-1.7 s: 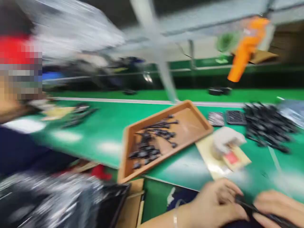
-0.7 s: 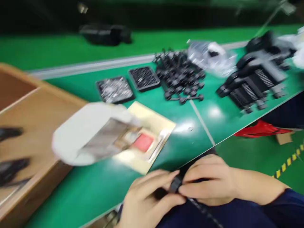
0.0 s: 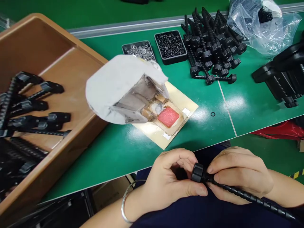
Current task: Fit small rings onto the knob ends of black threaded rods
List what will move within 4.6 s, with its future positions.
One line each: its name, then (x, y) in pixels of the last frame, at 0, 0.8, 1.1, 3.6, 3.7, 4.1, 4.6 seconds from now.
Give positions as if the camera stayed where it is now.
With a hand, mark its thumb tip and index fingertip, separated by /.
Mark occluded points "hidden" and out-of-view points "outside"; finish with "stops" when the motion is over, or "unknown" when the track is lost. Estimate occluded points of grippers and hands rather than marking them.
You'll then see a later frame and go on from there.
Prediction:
black threaded rod with knob: (242, 194) (230, 189) (221, 177) (192, 137) (186, 134) (191, 150) (201, 178)
left hand: (214, 195)/(197, 170) (195, 169)/(191, 160) (190, 167)/(182, 164) unknown
right hand: (212, 182)/(217, 186) (203, 176)/(198, 177) (193, 179)/(196, 177) (215, 129)/(216, 124) (216, 117)/(214, 114) (218, 121)/(216, 118) (196, 171)/(189, 162)

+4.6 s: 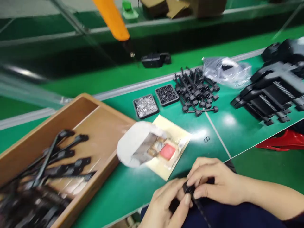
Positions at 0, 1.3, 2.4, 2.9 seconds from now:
black threaded rod with knob: (199, 206) outside (187, 173) (198, 150)
left hand: (186, 197)/(194, 189) (192, 217)/(193, 216) (194, 183)/(190, 201) (198, 165)/(196, 185)
right hand: (193, 199)/(187, 191) (199, 211)/(190, 212) (206, 143)/(203, 144) (196, 177)/(195, 172)

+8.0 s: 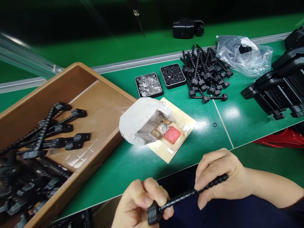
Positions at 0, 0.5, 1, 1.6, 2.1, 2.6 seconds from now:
black threaded rod with knob: (188, 194) (199, 181) (193, 205) (203, 206) (206, 211) (205, 204)
left hand: outside/(144, 208) (160, 209)/(159, 186) (180, 187)/(179, 180) (191, 197)/(186, 190) (192, 202)/(192, 196) (194, 195)/(191, 193)
right hand: (199, 208)/(198, 191) (179, 206)/(182, 191) (195, 190)/(189, 194) (197, 185)/(188, 183) (192, 210)/(197, 193) (195, 192)/(189, 185)

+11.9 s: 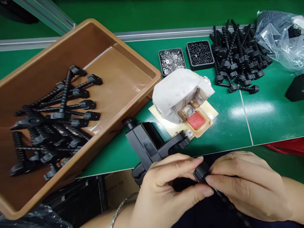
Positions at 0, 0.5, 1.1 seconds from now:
left hand: (209, 188)/(208, 161) (202, 182)/(220, 164) (202, 185)/(218, 176)
right hand: (217, 184)/(205, 184) (204, 198)/(211, 168) (211, 182)/(206, 181)

